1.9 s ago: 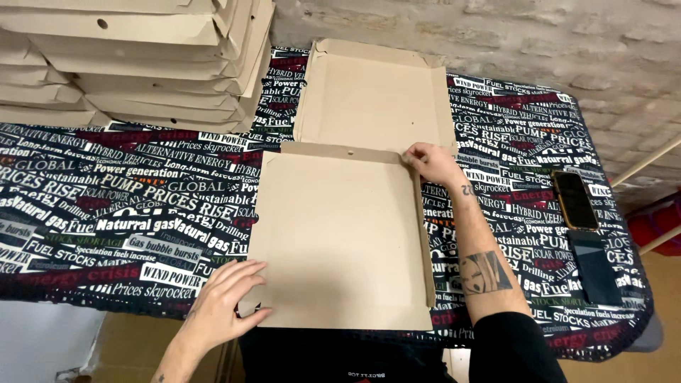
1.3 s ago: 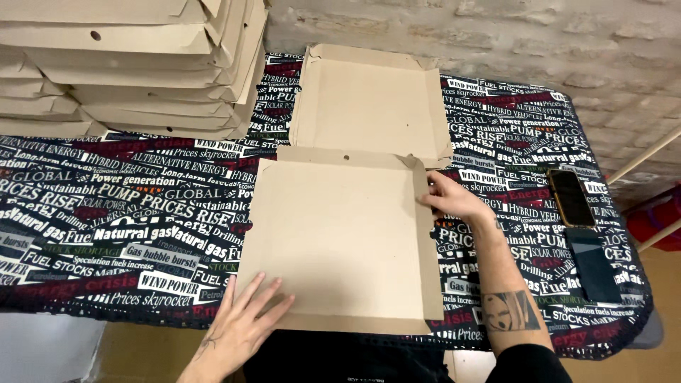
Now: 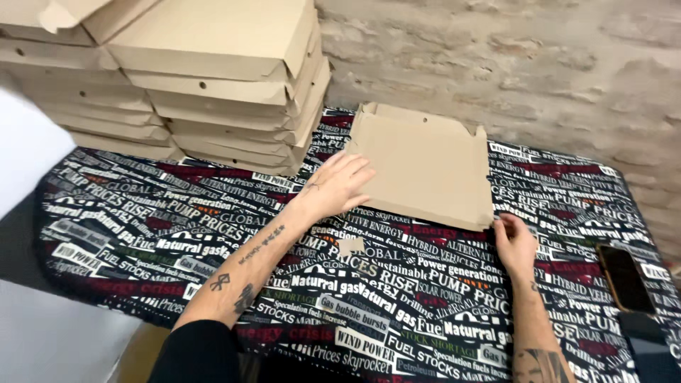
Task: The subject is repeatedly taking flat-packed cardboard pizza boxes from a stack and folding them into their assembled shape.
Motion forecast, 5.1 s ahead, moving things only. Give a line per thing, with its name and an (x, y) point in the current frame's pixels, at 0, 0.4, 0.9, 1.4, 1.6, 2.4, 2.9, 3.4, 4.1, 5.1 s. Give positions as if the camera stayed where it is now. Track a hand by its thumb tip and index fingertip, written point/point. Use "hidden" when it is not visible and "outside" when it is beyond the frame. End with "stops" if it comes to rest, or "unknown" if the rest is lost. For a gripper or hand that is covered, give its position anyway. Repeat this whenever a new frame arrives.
plain brown cardboard pizza box lid: (48, 13) (48, 13) outside outside outside (392, 237) (407, 297) (415, 300) (314, 120) (400, 136)
left hand: (361, 196)/(365, 171) (204, 45)/(190, 8) (63, 38)/outside (24, 7)/outside outside (296, 288)/(300, 285) (320, 336)/(337, 330) (320, 321)/(333, 314) (259, 206)/(259, 199) (320, 194)/(327, 197)
right hand: (498, 223)/(501, 216) (495, 224)/(498, 218) (492, 225)/(497, 218) (493, 227)/(497, 220) (492, 228)/(496, 220) (497, 222)/(498, 216) (498, 220)/(487, 222) (503, 219)/(491, 223) (512, 215)/(500, 212) (477, 224)/(478, 202)

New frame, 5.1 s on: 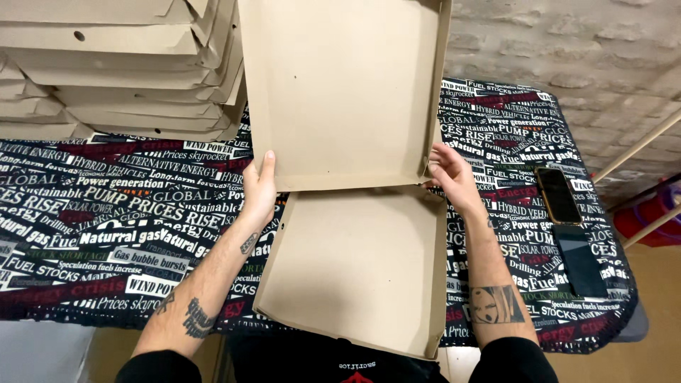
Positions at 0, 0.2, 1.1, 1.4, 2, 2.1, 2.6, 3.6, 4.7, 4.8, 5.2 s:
plain brown cardboard pizza box lid: (346, 80) (347, 82) (342, 80) (339, 87) (391, 140) (392, 143) (393, 146) (392, 138) (391, 98) (385, 92) (385, 92)
brown cardboard pizza box tray: (355, 268) (355, 268) (355, 268) (355, 268) (355, 268) (355, 268) (355, 268) (355, 268) (355, 268) (355, 268) (383, 253)
left hand: (269, 156)/(277, 158) (269, 157)/(277, 160) (271, 159)/(280, 161) (269, 157)/(278, 160) (294, 169)/(302, 170) (294, 169)/(299, 173) (294, 171)/(298, 179) (277, 165)/(280, 170) (300, 121)/(297, 127) (299, 124)/(290, 124) (303, 183)/(302, 182)
right hand: (434, 167)/(433, 144) (430, 167)/(429, 144) (431, 164)/(427, 153) (437, 171)/(442, 150) (523, 77)/(512, 79) (514, 88)/(507, 84) (504, 108)/(501, 98) (493, 99)/(486, 88) (462, 163)/(459, 159) (456, 171)/(454, 169) (444, 200)/(439, 198)

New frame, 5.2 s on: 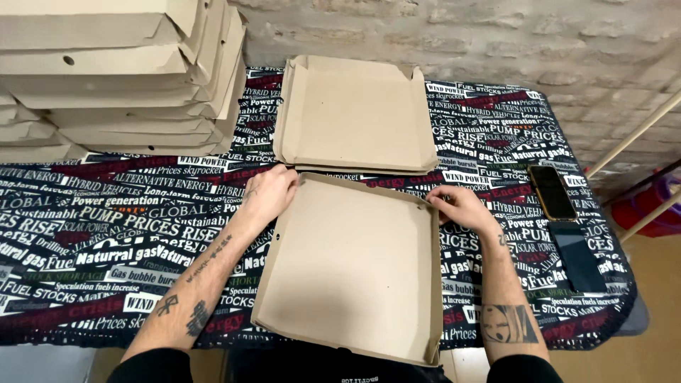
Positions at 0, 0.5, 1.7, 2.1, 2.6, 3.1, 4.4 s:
brown cardboard pizza box tray: (353, 264) (354, 262) (347, 174) (349, 172) (350, 176) (348, 173) (357, 122)
left hand: (294, 192)/(293, 191) (286, 193)/(289, 181) (301, 239)/(292, 230) (298, 254)/(297, 249) (296, 257)/(290, 255) (298, 256)/(302, 234) (307, 177)/(298, 166)
right hand: (434, 202)/(429, 200) (443, 201)/(437, 197) (442, 188)/(435, 188) (447, 207)/(445, 211) (442, 213)/(443, 220) (441, 214)/(439, 219) (432, 193)/(429, 181)

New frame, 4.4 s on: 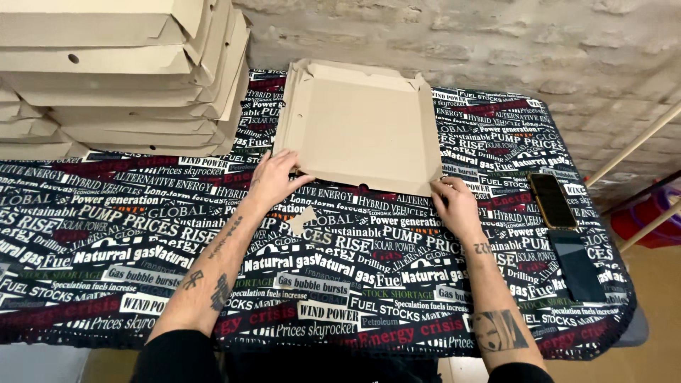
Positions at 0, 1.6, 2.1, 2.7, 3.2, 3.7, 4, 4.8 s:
brown cardboard pizza box tray with grease spots: hidden hidden hidden hidden (392, 173) (375, 248) (356, 240) (450, 96)
right hand: (433, 198)/(430, 186) (459, 195)/(466, 190) (459, 196)/(465, 190) (464, 200)/(470, 195) (475, 190)/(469, 185) (451, 189)/(447, 178) (445, 202)/(441, 179) (496, 186)/(461, 180)

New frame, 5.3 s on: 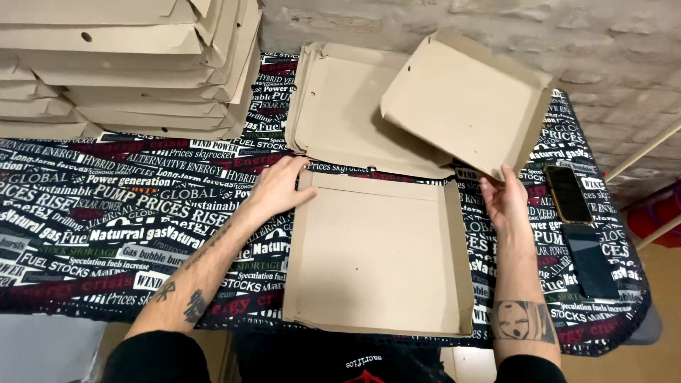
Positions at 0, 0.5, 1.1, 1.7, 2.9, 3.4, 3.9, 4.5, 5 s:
brown cardboard pizza box tray with grease spots: (468, 104) (459, 115) (466, 118) (466, 118) (469, 116) (514, 83) (630, 78) (470, 122) (400, 186)
brown cardboard pizza box lid with seam strip: (377, 253) (377, 254) (373, 251) (374, 252) (344, 260) (432, 230) (429, 110) (368, 109) (372, 95)
left hand: (314, 191)/(308, 169) (304, 329)/(297, 309) (308, 324)/(306, 318) (308, 328)/(306, 323) (223, 291)/(272, 271) (302, 184)/(312, 173) (327, 103)/(332, 103) (337, 158)/(334, 138) (308, 163)/(320, 146)
right hand: (505, 169)/(503, 176) (513, 181)/(512, 202) (467, 328)/(465, 323) (473, 324)/(461, 317) (472, 186)/(477, 171) (535, 163)/(537, 154) (592, 192)/(627, 161) (519, 172)/(512, 159) (433, 253)/(416, 239)

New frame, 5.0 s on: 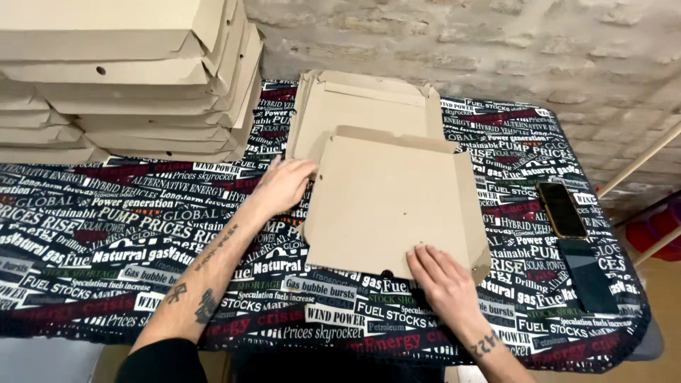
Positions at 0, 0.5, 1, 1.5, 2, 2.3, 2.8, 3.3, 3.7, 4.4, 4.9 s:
brown cardboard pizza box tray with grease spots: (394, 204) (354, 250) (351, 248) (356, 251) (359, 205) (369, 150) (367, 129) (365, 134) stops
left hand: (306, 184)/(317, 167) (288, 177)/(293, 174) (283, 183)/(279, 171) (270, 270)/(260, 261) (262, 247)/(268, 251) (276, 180)/(277, 170) (294, 145)/(282, 140) (289, 156)/(287, 151) (297, 156)/(299, 150) (295, 150)/(301, 148) (310, 149)/(305, 140)
right hand: (429, 270)/(412, 256) (392, 330)/(374, 317) (391, 331)/(377, 319) (447, 312)/(457, 318) (455, 286)/(452, 293) (461, 209)/(458, 206) (456, 171)/(455, 174) (440, 188)/(435, 183) (431, 190)/(435, 179) (424, 199)/(429, 186) (426, 201)/(431, 181)

